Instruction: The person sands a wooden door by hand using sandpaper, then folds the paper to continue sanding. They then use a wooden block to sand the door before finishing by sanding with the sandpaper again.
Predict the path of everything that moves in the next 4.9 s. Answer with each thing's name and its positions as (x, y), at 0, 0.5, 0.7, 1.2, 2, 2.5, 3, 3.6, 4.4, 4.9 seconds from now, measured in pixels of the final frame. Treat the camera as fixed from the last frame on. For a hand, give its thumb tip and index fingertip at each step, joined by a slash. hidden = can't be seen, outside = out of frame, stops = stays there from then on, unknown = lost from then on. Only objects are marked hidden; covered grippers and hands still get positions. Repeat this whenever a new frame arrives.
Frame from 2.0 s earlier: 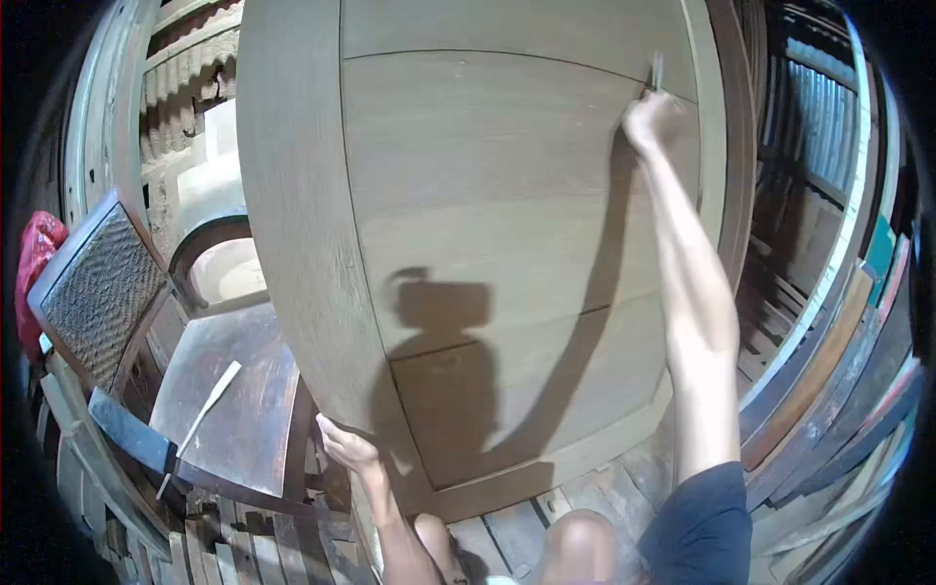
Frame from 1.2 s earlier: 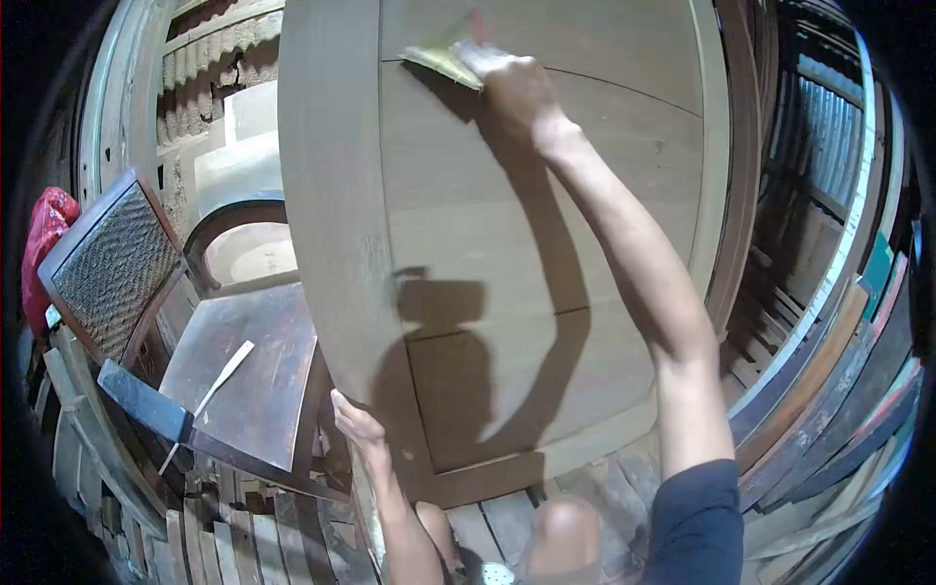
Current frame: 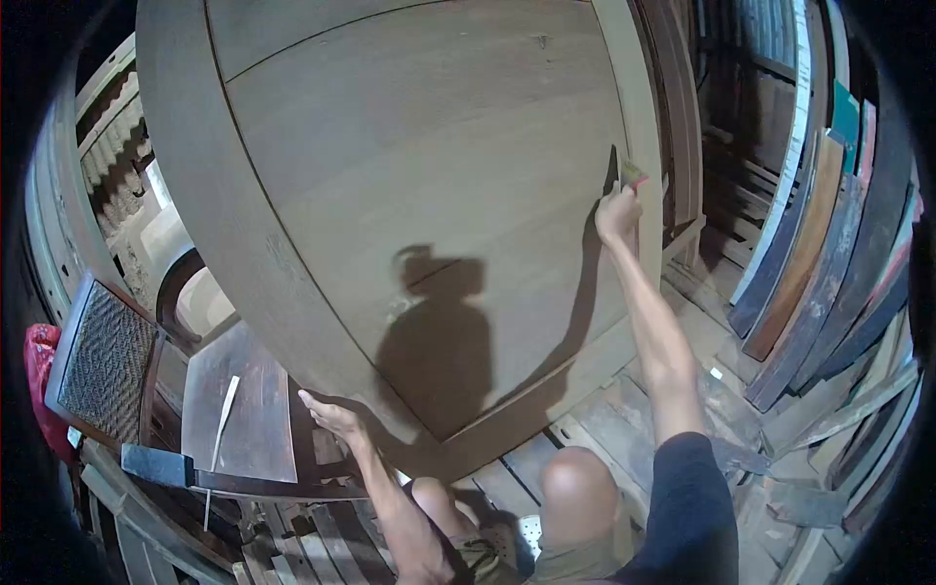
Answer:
sandpaper sheet, grey with yellow back: (626, 173) (410, 172) (599, 149) (364, 176) (309, 102) (268, 80) (262, 67) (307, 7) (319, 2) (384, 29)
left hand: (307, 394)/(298, 385) (303, 397)/(305, 381) (303, 394)/(306, 384) (305, 396)/(310, 384) (304, 395)/(312, 385) (313, 397)/(312, 390) (312, 394)/(315, 386) (305, 395)/(315, 385) (304, 397)/(318, 387) (310, 394)/(311, 385)
right hand: (616, 185)/(617, 189) (438, 183)/(417, 159) (596, 160)/(601, 163) (378, 186)/(359, 164) (360, 103)/(331, 74) (305, 71)/(277, 56) (313, 65)/(296, 49) (316, 39)/(318, 12) (325, 29)/(311, 3) (400, 57)/(391, 42)

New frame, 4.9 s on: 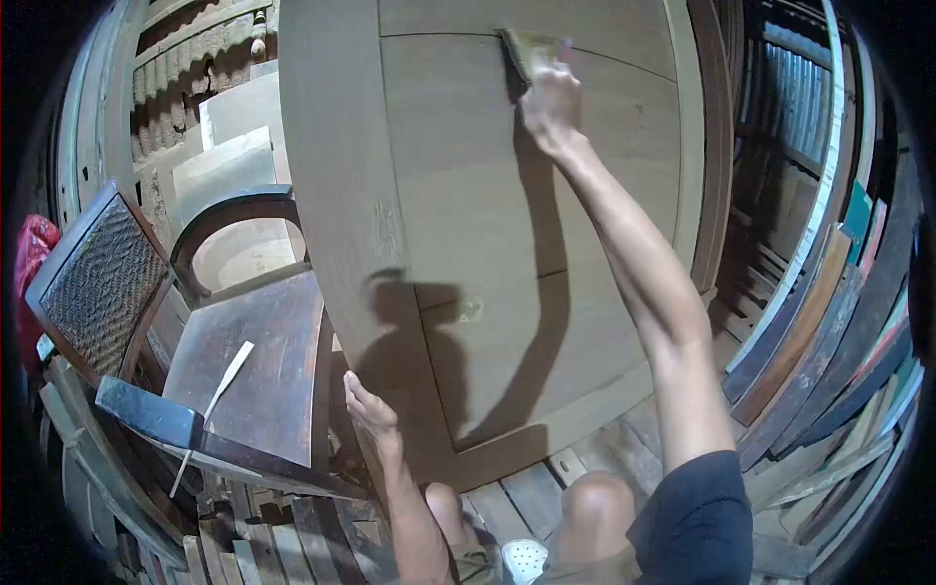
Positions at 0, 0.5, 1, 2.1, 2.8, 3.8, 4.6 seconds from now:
sandpaper sheet, grey with yellow back: (535, 56) (462, 121) (558, 190) (665, 195) (697, 201) (721, 202) (675, 180)
left hand: (350, 377)/(344, 369) (349, 381)/(342, 370) (344, 375)/(360, 362) (343, 375)/(361, 373) (344, 375)/(360, 369) (346, 375)/(353, 364) (340, 354)/(341, 336)
right hand: (542, 86)/(536, 69) (467, 161)/(463, 130) (595, 195)/(582, 187) (693, 196)/(683, 186) (727, 207)/(718, 199) (751, 212)/(741, 201) (681, 194)/(686, 188)

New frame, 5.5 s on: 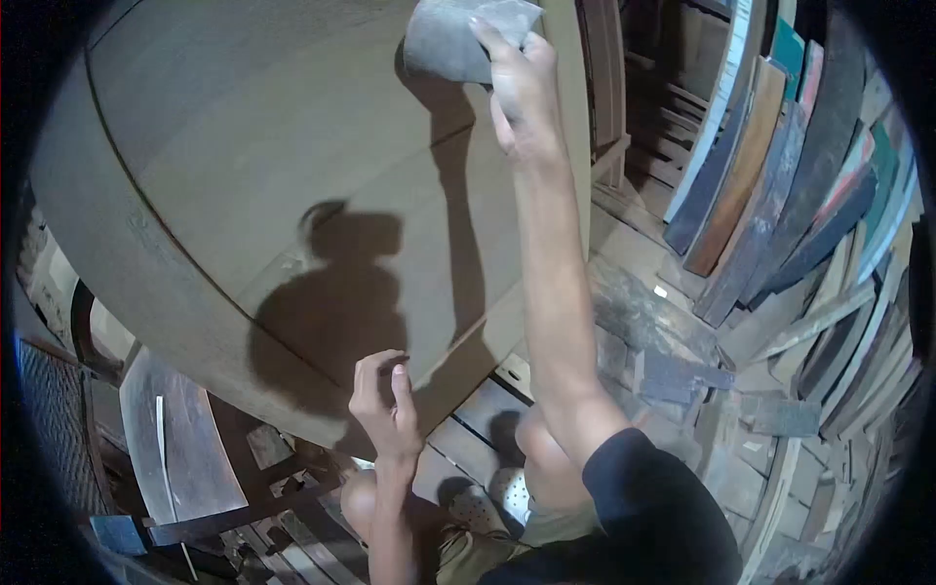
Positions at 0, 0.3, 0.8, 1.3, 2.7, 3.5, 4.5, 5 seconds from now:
sandpaper sheet, grey with yellow back: (462, 38) (463, 5) hidden hidden (264, 138) outside outside outside
small folded sandpaper piece: hidden (396, 355) hidden hidden (413, 344) (414, 340) (427, 348) (430, 350)
left hand: (396, 366)/(399, 358) (398, 356)/(399, 353) (414, 346)/(414, 346) (395, 356)/(395, 353) (426, 355)/(422, 343) (420, 347)/(420, 337) (430, 356)/(430, 354) (436, 359)/(432, 348)
right hand: (473, 19)/(475, 17) (447, 17)/(457, 28) (207, 316)/(255, 299) (228, 514)/(235, 482) (271, 130)/(273, 120) outside outside outside

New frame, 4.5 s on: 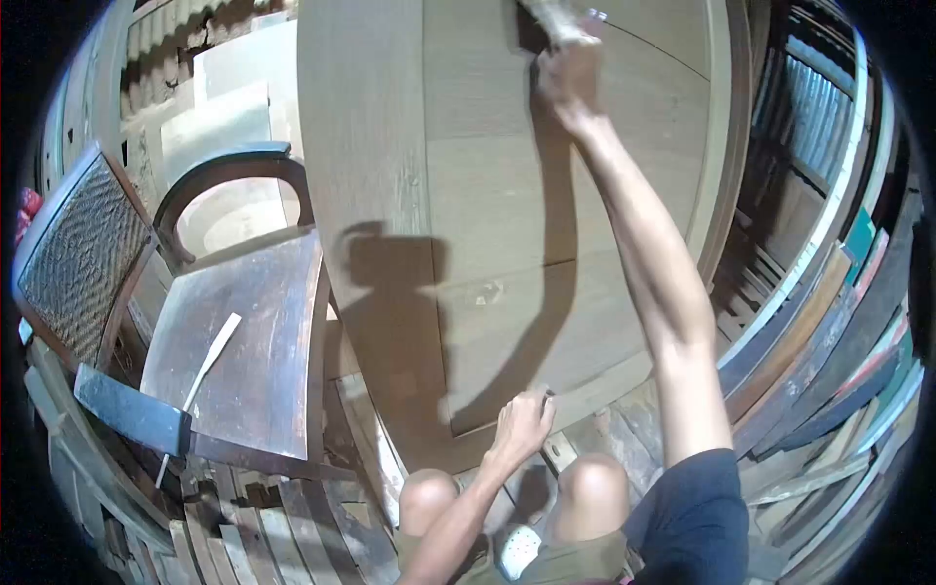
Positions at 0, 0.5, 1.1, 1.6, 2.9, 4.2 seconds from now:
sandpaper sheet, grey with yellow back: (562, 20) (630, 51) (539, 37) (482, 60) (524, 68) (476, 61)
right hand: (547, 45)/(536, 8) (598, 80)/(594, 42) (551, 56)/(527, 24) (525, 81)/(508, 45) (590, 93)/(583, 53) (515, 106)/(496, 66)

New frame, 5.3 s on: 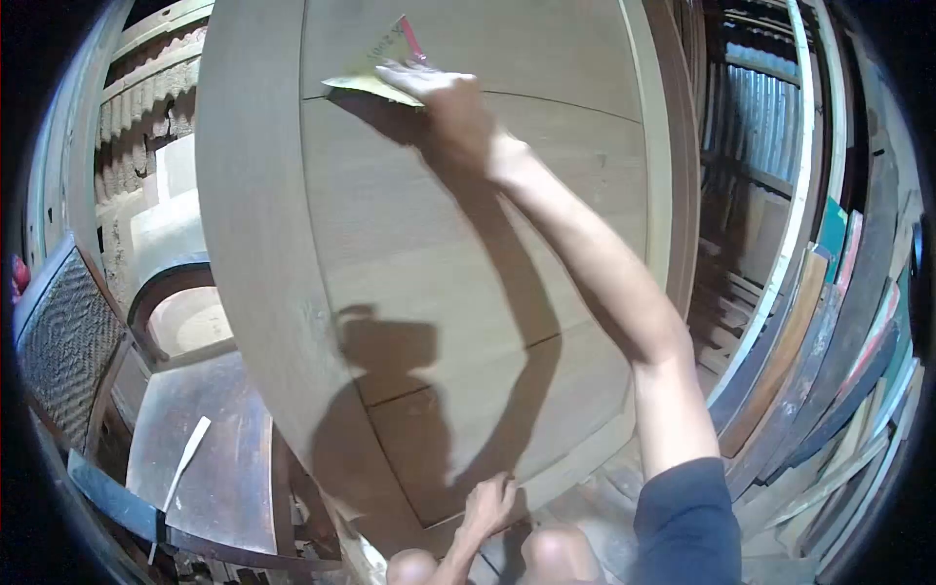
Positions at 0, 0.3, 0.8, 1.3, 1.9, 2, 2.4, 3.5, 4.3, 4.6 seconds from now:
sandpaper sheet, grey with yellow back: (380, 70) (625, 124) (601, 128) (449, 313) (391, 351) (495, 245) (393, 321) (379, 301) (454, 312) (470, 326)
small folded sandpaper piece: (509, 478) (489, 477) (477, 484) (425, 485) (435, 485) (437, 485) (429, 488) (437, 491) (440, 490) (447, 486)
left hand: (512, 486)/(509, 480) (497, 485)/(493, 477) (483, 490)/(480, 480) (417, 477)/(422, 474) (429, 477)/(437, 475) (429, 478)/(436, 476) (422, 478)/(430, 476) (432, 480)/(439, 478) stops
right hand: (448, 106)/(440, 88) (588, 108)/(589, 93) (598, 145)/(594, 126) (503, 315)/(485, 286) (435, 340)/(404, 316) (475, 301)/(465, 267) (423, 337)/(391, 316) (417, 295)/(377, 295) (498, 311)/(483, 273) (541, 304)/(521, 270)

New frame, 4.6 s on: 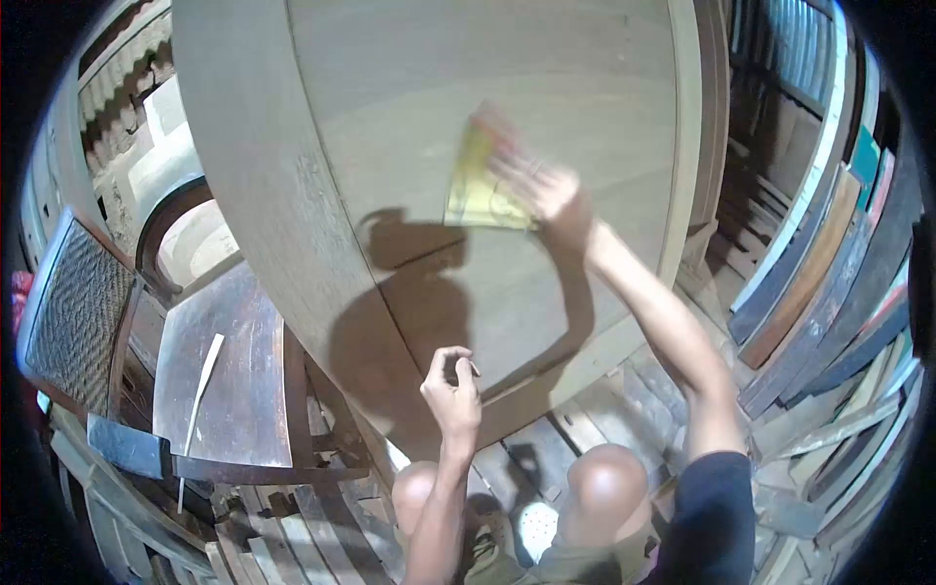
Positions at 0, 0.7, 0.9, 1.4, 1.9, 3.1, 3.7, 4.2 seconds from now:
sandpaper sheet, grey with yellow back: (488, 175) (634, 84) (576, 135) (515, 201) (649, 195) (508, 361) (497, 364) (536, 373)
small folded sandpaper piece: (469, 367) (468, 372) (467, 369) (466, 371) (467, 374) hidden (600, 503) (551, 492)
left hand: (460, 359)/(469, 356) (468, 360)/(477, 356) (467, 359)/(475, 354) (466, 358)/(475, 351) (471, 361)/(480, 357) (489, 362)/(492, 360) (483, 363)/(480, 366) (529, 386)/(508, 367)
right hand: (568, 152)/(543, 111) (628, 107)/(621, 92) (612, 157)/(610, 120) (570, 215)/(553, 179) (629, 236)/(632, 201) (526, 368)/(523, 338) (608, 517)/(611, 503) (582, 553)/(601, 549)

